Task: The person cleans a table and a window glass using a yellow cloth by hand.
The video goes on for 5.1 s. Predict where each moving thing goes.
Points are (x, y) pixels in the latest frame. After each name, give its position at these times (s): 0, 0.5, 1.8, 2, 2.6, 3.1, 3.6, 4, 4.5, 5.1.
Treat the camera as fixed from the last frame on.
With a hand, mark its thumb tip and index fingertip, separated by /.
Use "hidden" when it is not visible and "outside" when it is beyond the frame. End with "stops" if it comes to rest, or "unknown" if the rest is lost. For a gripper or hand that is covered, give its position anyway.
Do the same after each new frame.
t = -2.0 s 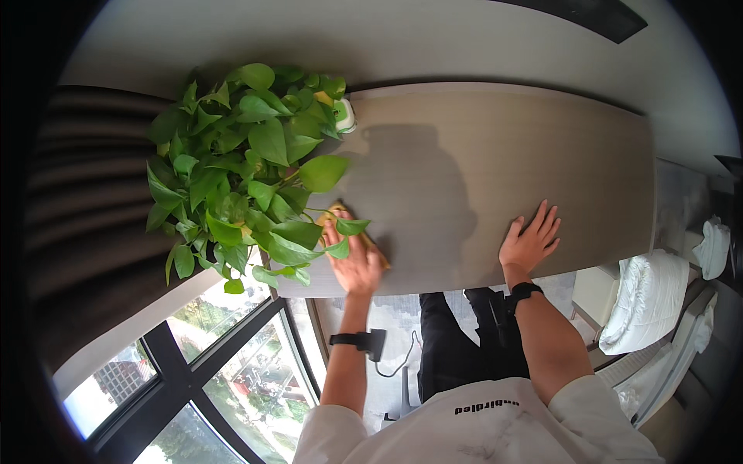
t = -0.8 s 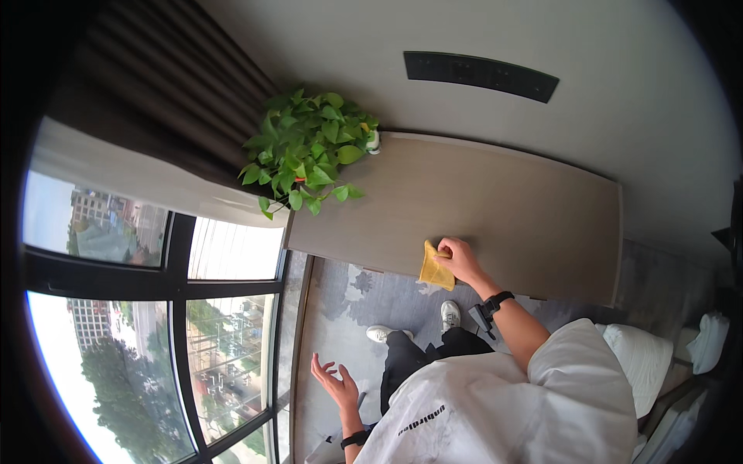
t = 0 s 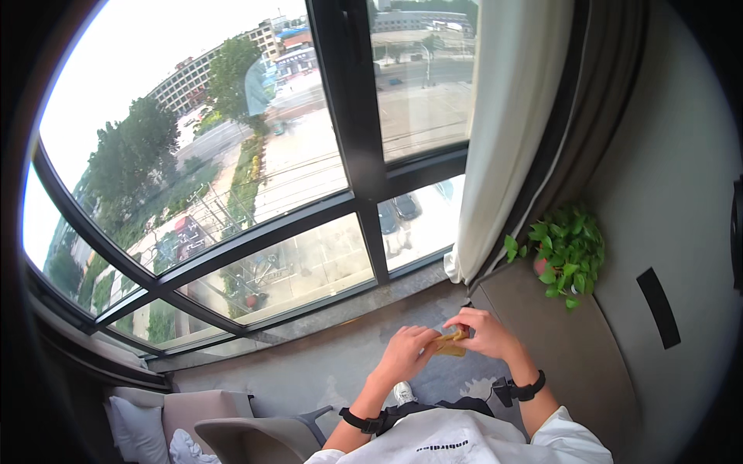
yellow cloth: (449, 343) (397, 320) (314, 161) (310, 155) (334, 168) (361, 178) (365, 173) (369, 173) (374, 168) (365, 84)
left hand: (438, 345)/(439, 337) (387, 320)/(388, 317) (298, 172)/(295, 163) (294, 167)/(290, 159) (223, 209)/(198, 206) (239, 219)/(209, 207) (245, 218)/(214, 206) (248, 216)/(217, 204) (258, 213)/(228, 201) (272, 208)/(244, 194)
right hand: (457, 340)/(448, 327) (409, 313)/(406, 306) (326, 156)/(328, 149) (323, 150)/(331, 137) (306, 190)/(318, 169) (328, 205)/(340, 180) (337, 199)/(345, 173) (340, 198)/(350, 173) (345, 194)/(358, 169) (344, 122)/(366, 73)

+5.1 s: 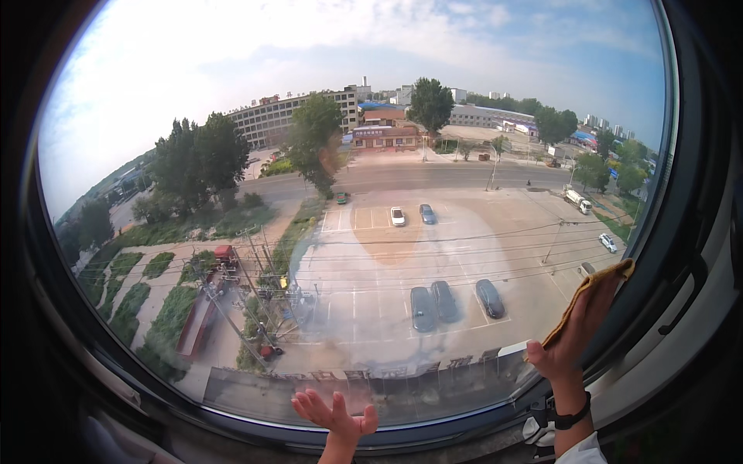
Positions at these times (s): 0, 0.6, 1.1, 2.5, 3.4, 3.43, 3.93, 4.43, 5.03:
yellow cloth: (577, 304) (616, 87) (546, 89) (499, 337) (453, 94) (450, 104) (507, 178) (450, 336) (441, 333)
left hand: (369, 407)/(334, 392) (339, 402)/(298, 383) (193, 338)/(153, 303) unknown
right hand: (526, 348)/(584, 286) (598, 107)/(621, 31) (501, 98)/(551, 12) (444, 365)/(483, 326) (357, 136)/(428, 25) (360, 156)/(426, 47) (409, 236)/(477, 142) (396, 369)/(421, 328) (401, 366)/(410, 330)

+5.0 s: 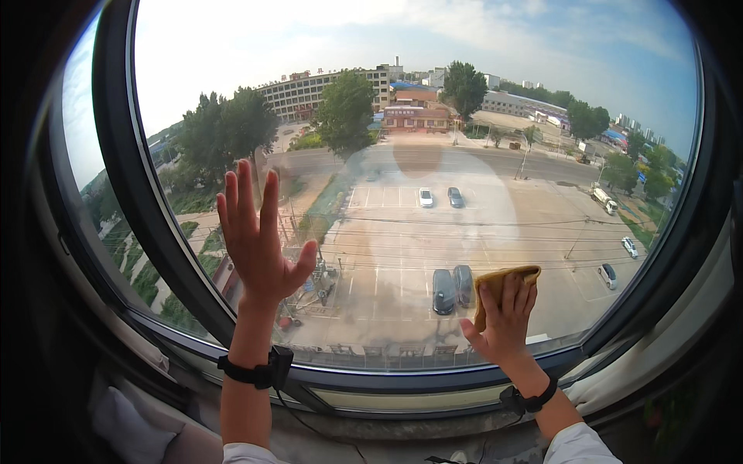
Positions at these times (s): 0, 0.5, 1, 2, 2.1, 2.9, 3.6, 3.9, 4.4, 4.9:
yellow cloth: (503, 290) (534, 57) (478, 275) (473, 299) (480, 276) (458, 62) (492, 93) (485, 98) (479, 110) (442, 240)
left hand: (316, 237)/(271, 170) (341, 237)/(312, 174) (316, 280)/(293, 214) (300, 264)/(283, 210) (306, 263)/(289, 208) (329, 275)/(314, 220) (359, 314)/(359, 279) (357, 312)/(355, 278) (348, 312)/(341, 275) (345, 310)/(332, 273)
right hand: (463, 322)/(476, 286) (476, 84)/(492, 16) (425, 310)/(453, 266) (433, 330)/(471, 289) (434, 312)/(480, 266) (391, 76)/(459, 8) (445, 118)/(486, 46) (439, 121)/(480, 47) (424, 129)/(460, 64) (383, 256)/(429, 210)

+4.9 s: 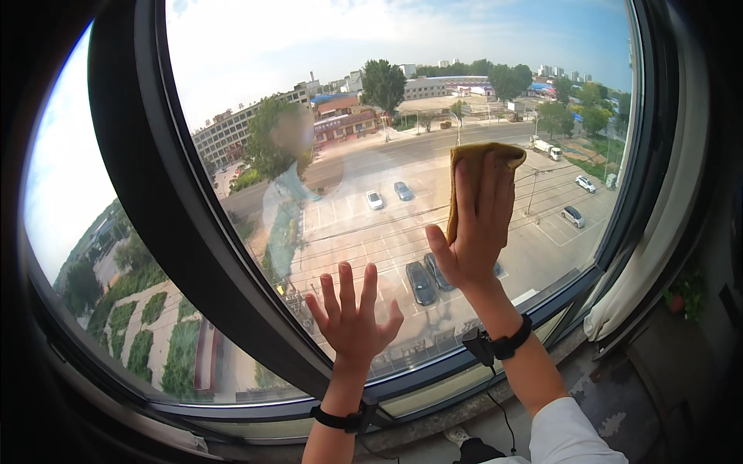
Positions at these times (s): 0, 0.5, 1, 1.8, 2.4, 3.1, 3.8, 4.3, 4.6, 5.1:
yellow cloth: (481, 186) (443, 301) (407, 40) (395, 227) (390, 319) (465, 275) (497, 263) (484, 274) (482, 274) (477, 280)
left hand: (387, 301)/(367, 265) (380, 329)/(364, 284) (337, 386)/(281, 369) (325, 439)/(276, 429) (325, 454)/(278, 441) outside/(301, 461) (335, 434)/(301, 409) (328, 440)/(287, 420) (320, 440)/(285, 420) (301, 441)/(267, 420)
right hand: (427, 221)/(460, 163) (417, 333)/(422, 302) (334, 93)/(362, 11) (375, 265)/(372, 220) (390, 337)/(371, 326) (470, 272)/(491, 242) (500, 269)/(523, 245) (473, 281)/(516, 251) (471, 281)/(515, 252) (487, 292)/(508, 270)

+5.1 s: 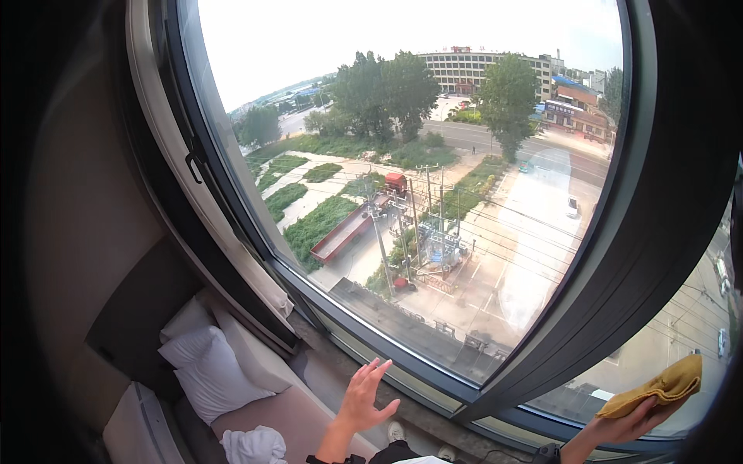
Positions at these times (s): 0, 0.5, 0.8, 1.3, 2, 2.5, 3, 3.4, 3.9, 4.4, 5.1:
yellow cloth: (657, 389) (631, 408) (571, 379) (504, 313) (487, 305) (491, 315) (541, 335) (581, 357) (585, 371) (557, 361) (547, 359)
left hand: (397, 401)/(389, 365) (385, 361)/(358, 328) (397, 343)/(370, 301) (387, 348)/(358, 292) (378, 340)/(365, 296) (363, 340)/(365, 311) (320, 291)/(304, 262) (322, 287)/(300, 255) (336, 303)/(312, 260) (334, 293)/(297, 251) (330, 270)/(310, 230)
right hand: (654, 405)/(677, 399) (615, 422)/(651, 422) (568, 397)/(610, 394) (478, 347)/(509, 312) (462, 326)/(472, 307) (427, 335)/(454, 298) (484, 343)/(537, 320) (536, 366)/(600, 350) (541, 376)/(606, 365) (502, 366)/(556, 353) (474, 349)/(535, 340)

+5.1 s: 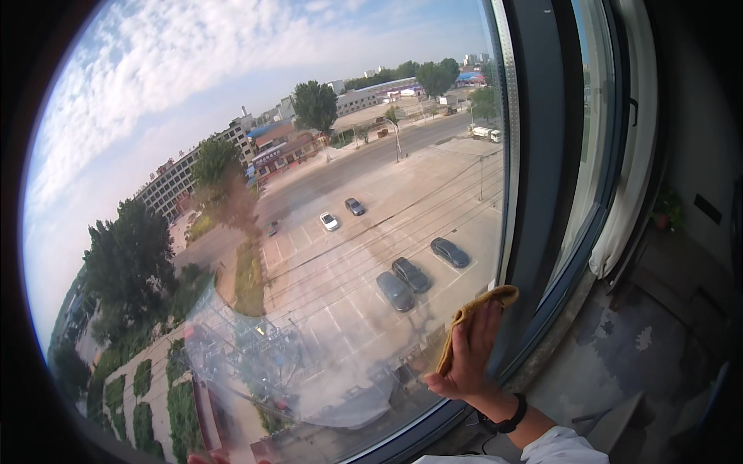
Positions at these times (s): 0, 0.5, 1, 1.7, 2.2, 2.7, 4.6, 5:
yellow cloth: (471, 319) (362, 134) (405, 404) (419, 402) (422, 402) (413, 375) (453, 312) (426, 402)
left hand: (263, 463)/(208, 451) outside/(218, 452) (272, 460)/(218, 455) (305, 452)/(241, 449) (318, 453)/(248, 450) outside outside unknown
right hand: (423, 379)/(450, 322) (255, 299)/(284, 132) (377, 439)/(381, 421) (390, 436)/(393, 414) (389, 436)/(390, 418) (379, 419)/(394, 385) (400, 393)/(453, 301) (395, 439)/(399, 411)

